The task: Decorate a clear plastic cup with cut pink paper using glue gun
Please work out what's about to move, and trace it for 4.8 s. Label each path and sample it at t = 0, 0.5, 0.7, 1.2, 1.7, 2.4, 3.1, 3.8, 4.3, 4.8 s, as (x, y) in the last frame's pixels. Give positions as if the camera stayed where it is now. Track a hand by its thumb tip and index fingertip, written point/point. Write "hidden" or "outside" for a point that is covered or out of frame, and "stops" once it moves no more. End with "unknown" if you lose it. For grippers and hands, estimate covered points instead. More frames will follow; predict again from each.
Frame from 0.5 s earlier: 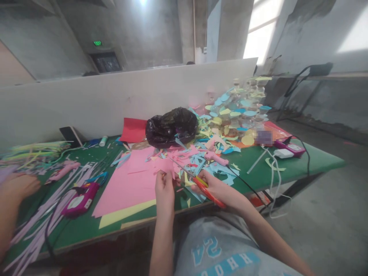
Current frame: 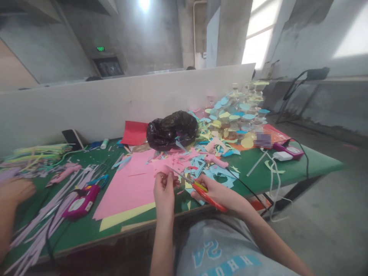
small pink paper piece: (164, 169) (165, 169) (165, 168) (168, 168) (168, 169) (169, 167) (172, 166) (176, 166) stops
left hand: (173, 171)/(170, 178) (174, 171)/(174, 178) (175, 171)/(173, 179) (177, 172)/(176, 180) (176, 172)/(176, 180) (177, 175)/(174, 184) (181, 175)/(178, 184) (185, 175)/(181, 182) (179, 172)/(175, 180) (182, 173)/(178, 180)

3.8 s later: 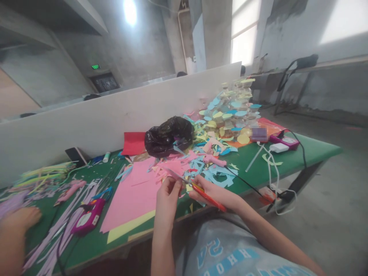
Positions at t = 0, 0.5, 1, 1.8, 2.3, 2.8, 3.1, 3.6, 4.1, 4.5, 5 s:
small pink paper piece: (173, 171) (173, 170) (174, 171) (169, 173) (173, 169) (176, 167) (171, 170) (177, 170) (196, 172) (199, 168) (197, 182)
red and yellow scissors: (199, 190) (199, 191) (200, 191) (189, 186) (199, 172) (193, 171) (191, 176) (198, 176) stops
right hand: (186, 198)/(197, 190) (185, 198)/(197, 191) (186, 197)/(196, 191) (178, 186)/(192, 185) (190, 171)/(199, 177) (192, 174)/(198, 175) (191, 174)/(194, 175) (204, 170)/(203, 174) (198, 176)/(194, 169) (202, 170)/(194, 172) (202, 181)/(193, 180)

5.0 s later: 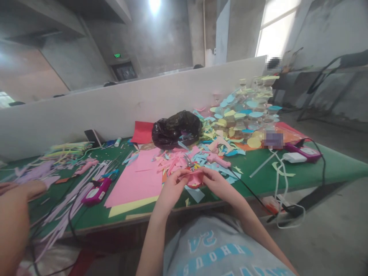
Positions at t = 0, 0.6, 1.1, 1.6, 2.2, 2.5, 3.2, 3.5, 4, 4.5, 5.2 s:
small pink paper piece: (195, 178) (194, 177) (195, 177) (196, 179) (185, 175) (184, 170) (182, 159) (184, 157) (180, 157) stops
left hand: (190, 177)/(193, 174) (192, 174)/(192, 171) (187, 170)/(189, 169) (190, 171)/(189, 168) (178, 170)/(175, 167) (178, 170)/(173, 166) (183, 165)/(180, 158) (187, 155)/(184, 149) (170, 138)/(173, 137) (182, 135)/(182, 134) (172, 129)/(173, 130)
right hand: (201, 179)/(192, 175) (198, 170)/(195, 177) (199, 168)/(197, 176) (198, 168)/(196, 177) (206, 164)/(208, 175) (216, 159)/(217, 170) (219, 160)/(218, 170) (239, 159)/(238, 162) (236, 155)/(236, 160) (229, 161)/(227, 160) (220, 160)/(221, 155)

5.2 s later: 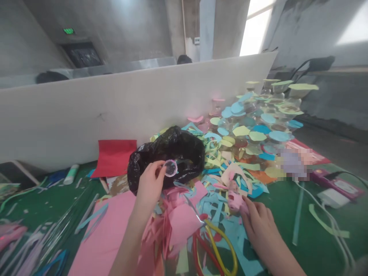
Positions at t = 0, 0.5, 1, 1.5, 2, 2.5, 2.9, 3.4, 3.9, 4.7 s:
pink glue gun: (238, 202) (262, 196) (255, 194) (259, 198) (259, 199) (278, 191) (294, 193) (294, 195) (278, 207) (266, 210)
clear plastic cup: (170, 168) (195, 185) (216, 210) (216, 210) (216, 210) (216, 210) (216, 211) (216, 211) (217, 211) (210, 194)
left hand: (165, 167)/(167, 164) (188, 181)/(190, 179) (203, 190)/(205, 183) (219, 181)/(224, 172) (221, 176)/(224, 180) (217, 166)/(220, 170) (255, 187)/(251, 194) (247, 197)/(246, 205) (219, 213)/(214, 206) (208, 203)/(207, 187)
right hand: (244, 210)/(242, 198) (261, 204)/(257, 199) (248, 203)/(244, 201) (249, 207)/(244, 206) (251, 206)/(244, 202) (267, 199)/(265, 204) (275, 199)/(279, 210) (276, 200)/(273, 208) (265, 216)/(262, 220) (249, 220)/(265, 242)

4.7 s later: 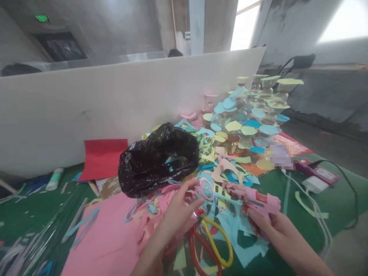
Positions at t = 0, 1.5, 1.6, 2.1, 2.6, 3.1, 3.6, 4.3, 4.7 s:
pink glue gun: (258, 201) (253, 204) (255, 203) (256, 205) (255, 207) (251, 207) (251, 206) (244, 194) (243, 192)
clear plastic cup: (205, 189) (201, 185) (201, 185) (202, 185) (198, 183) (201, 184) (201, 184) (205, 187) (204, 188)
left hand: (203, 199)/(201, 183) (196, 194)/(195, 181) (197, 194)/(196, 182) (198, 195)/(197, 182) (196, 192)/(193, 181) (198, 193)/(195, 181) (198, 192)/(195, 180) (201, 197)/(201, 183) (201, 196)/(201, 182)
right hand: (243, 212)/(258, 231) (242, 215)/(261, 237) (242, 215)/(260, 236) (244, 215)/(263, 239) (244, 217)/(260, 241) (241, 218)/(256, 241) (239, 218)/(255, 238) (234, 201)/(249, 223) (232, 199)/(245, 220)

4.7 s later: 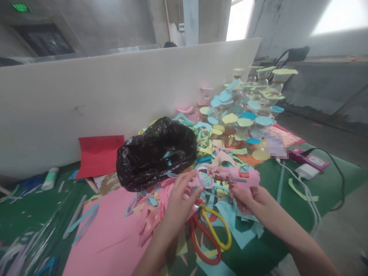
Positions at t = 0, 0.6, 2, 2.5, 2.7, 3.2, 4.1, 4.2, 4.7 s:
small pink paper piece: (191, 212) (191, 212) (194, 189) (192, 184) (188, 194) (181, 203) (180, 207) (180, 207) (177, 223)
pink glue gun: (239, 179) (247, 179) (250, 203) stops
clear plastic cup: (202, 179) (194, 173) (166, 215) (186, 208) (187, 207) (181, 216) (180, 217) (180, 217) (177, 230)
left hand: (200, 187)/(199, 174) (191, 181)/(189, 170) (167, 223)/(157, 214) (184, 220)/(177, 209) (185, 219)/(179, 208) (186, 216)/(183, 208) (185, 223)/(185, 217) (185, 223)/(184, 216) (185, 227)/(175, 212)
right hand: (230, 187)/(242, 205) (236, 188)/(240, 196) (208, 196)/(200, 190) (203, 194)/(191, 183) (201, 200)/(187, 190) (202, 212)/(183, 199) (192, 257)/(178, 203) (192, 259)/(179, 204) (219, 208)/(206, 181)

